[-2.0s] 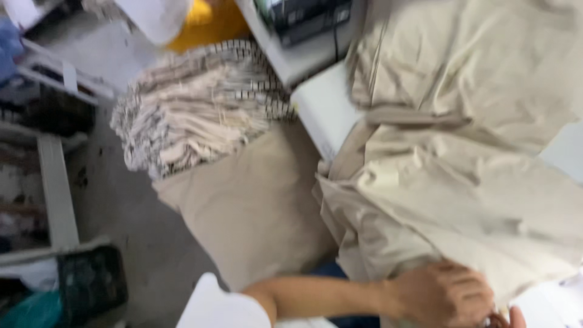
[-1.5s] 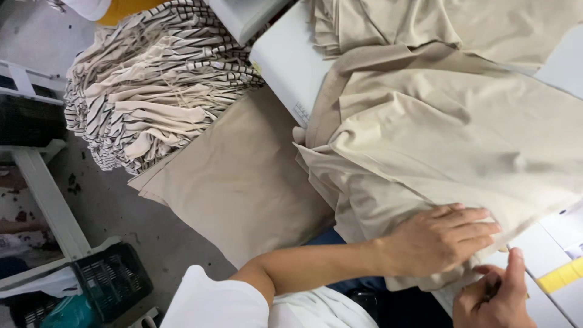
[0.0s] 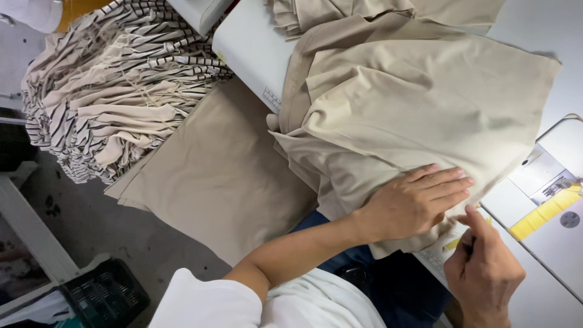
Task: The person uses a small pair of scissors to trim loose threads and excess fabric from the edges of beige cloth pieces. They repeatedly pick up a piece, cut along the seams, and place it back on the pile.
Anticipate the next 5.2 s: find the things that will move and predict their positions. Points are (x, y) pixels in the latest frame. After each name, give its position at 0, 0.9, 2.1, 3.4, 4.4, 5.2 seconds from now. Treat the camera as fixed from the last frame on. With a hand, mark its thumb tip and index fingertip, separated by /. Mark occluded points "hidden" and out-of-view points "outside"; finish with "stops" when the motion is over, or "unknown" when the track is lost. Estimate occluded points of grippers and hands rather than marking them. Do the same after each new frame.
green-handled thread snips: (468, 242) (491, 246) (476, 232) (471, 226) stops
beige seamed cloth piece: (419, 128) (405, 160) (399, 164) (396, 158) stops
left hand: (447, 213)/(472, 196) (397, 224)/(407, 211) (459, 218)/(469, 205) (459, 216)/(468, 204) (457, 217)/(468, 202) (460, 213)/(456, 214)
right hand: (479, 244)/(471, 215) (494, 248)/(493, 228) (485, 237)/(481, 221) (485, 234)/(477, 219) (483, 235)/(483, 225) (482, 237)/(480, 225)

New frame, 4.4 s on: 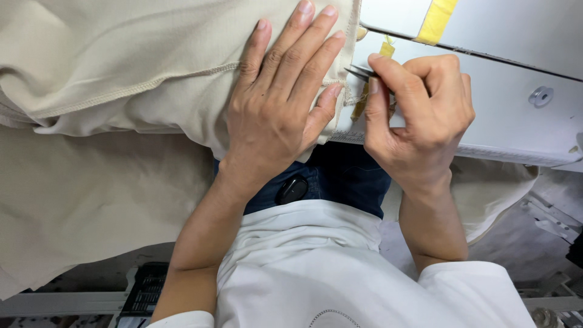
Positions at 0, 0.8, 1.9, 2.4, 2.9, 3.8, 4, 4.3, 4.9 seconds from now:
green-handled thread snips: (370, 77) (365, 79) (400, 96) (372, 80) (359, 76) (390, 74) (403, 74) (403, 84) (370, 96)
beige seamed cloth piece: (187, 55) (189, 51) (184, 48) (182, 43) (171, 38) outside outside outside outside
left hand: (337, 79)/(341, 44) (336, 73)/(335, 74) (335, 72)/(335, 56) (337, 75)/(330, 81) (330, 79)/(327, 72) (337, 84)/(327, 90) (340, 85)/(327, 91) (340, 82)/(330, 86) (344, 88)/(331, 84)
right hand: (383, 79)/(376, 65) (383, 82)/(372, 68) (392, 88)/(385, 83) (378, 82)/(373, 76) (366, 79)/(362, 74) (382, 63)/(387, 53) (382, 65)/(399, 53) (381, 73)/(403, 64) (372, 87)/(368, 62)

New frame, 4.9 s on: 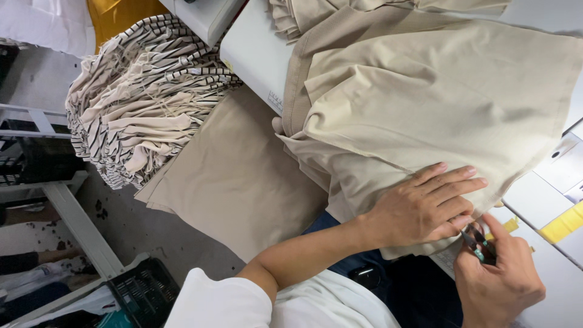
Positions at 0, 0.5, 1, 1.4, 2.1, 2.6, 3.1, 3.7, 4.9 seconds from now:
green-handled thread snips: (479, 244) (475, 240) (469, 231) (481, 237) (495, 243) (492, 242) (491, 242) (490, 237) (488, 238)
left hand: (472, 221)/(464, 215) (462, 219)/(471, 205) (453, 217)/(469, 206) (461, 219)/(468, 208) (463, 214)/(468, 207) (463, 213)/(468, 207) (463, 215)/(470, 209) (465, 214)/(469, 208) (466, 219)/(471, 210)
right hand: (483, 240)/(489, 221) (479, 250)/(479, 214) (478, 230)/(479, 215) (484, 239)/(491, 224) (491, 237)/(506, 222) (488, 241)/(504, 220) (489, 237)/(502, 220) stops

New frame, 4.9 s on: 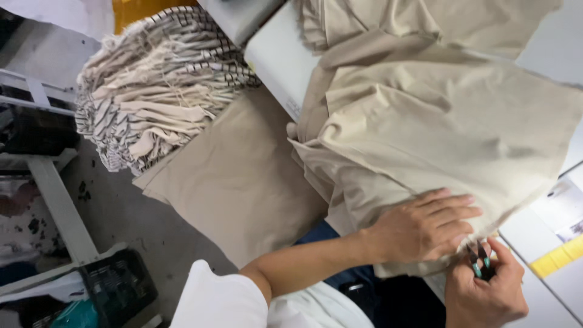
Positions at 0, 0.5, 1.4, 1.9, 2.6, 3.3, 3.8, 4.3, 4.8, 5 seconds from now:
green-handled thread snips: (480, 262) (480, 260) (480, 263) (481, 263) outside (520, 308) (496, 264) (494, 256) (491, 253) (490, 253)
beige seamed cloth piece: (437, 146) (435, 150) (431, 145) (436, 148) (407, 186) (407, 186) (397, 184) (390, 182) stops
left hand: (464, 241)/(469, 233) (464, 239)/(468, 232) (464, 244)/(469, 234) (468, 236)/(474, 225) (418, 221)/(424, 214) (490, 251)/(491, 239) (474, 263)/(492, 230) (473, 254)/(475, 229) stops
right hand: (477, 259)/(492, 245) (479, 257)/(492, 243) (480, 261)/(491, 245) (483, 259)/(492, 244) (493, 315)/(492, 307) (509, 292)/(521, 285) (514, 286)/(506, 255) (511, 277)/(505, 247) (504, 272)/(499, 243) (504, 272)/(498, 243)

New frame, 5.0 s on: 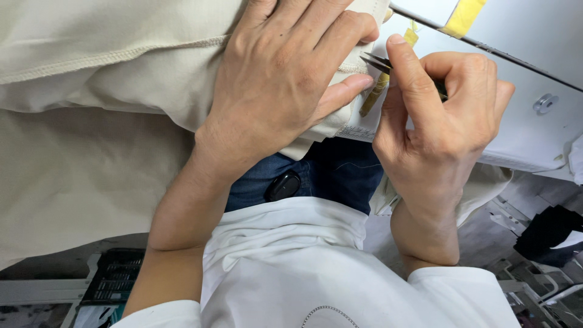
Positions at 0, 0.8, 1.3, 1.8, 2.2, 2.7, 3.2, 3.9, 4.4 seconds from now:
green-handled thread snips: (388, 67) (397, 66) (387, 62) (476, 81) (407, 69) (393, 64) (416, 73) (402, 117) (354, 99)
beige seamed cloth piece: (173, 47) outside outside outside outside outside outside outside outside
left hand: (369, 74)/(355, 42) (376, 70)/(369, 43) (374, 69)/(366, 45) (380, 89)/(382, 34) (374, 72)/(363, 57) (367, 73)/(363, 50) (371, 77)/(363, 48) (363, 73)/(359, 58) (345, 97)/(345, 49)
right hand: (415, 81)/(394, 45) (416, 86)/(398, 46) (407, 76)/(395, 48) (483, 86)/(478, 67) (416, 77)/(412, 58) (409, 78)/(401, 54) (426, 74)/(415, 63) (379, 84)/(382, 66) (357, 76)/(369, 79)

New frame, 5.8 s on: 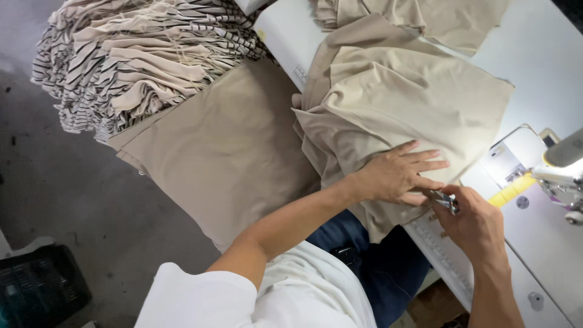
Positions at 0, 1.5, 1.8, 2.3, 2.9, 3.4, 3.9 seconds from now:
green-handled thread snips: (444, 200) (577, 268) stops
beige seamed cloth piece: (405, 123) (410, 143) (410, 147) (404, 144) (397, 143) (405, 143) (401, 148)
left hand: (425, 205)/(444, 190) (443, 208)/(453, 202) (437, 208)/(442, 206) (441, 205)/(442, 205) (438, 208)/(440, 207) (437, 208)/(440, 207) (440, 218)/(438, 216)
right hand: (434, 211)/(447, 199) (459, 240)/(464, 226) (425, 230)/(436, 229) (445, 219)/(446, 218) (444, 249)/(443, 250) (445, 226)/(445, 228) (441, 246)/(442, 249)

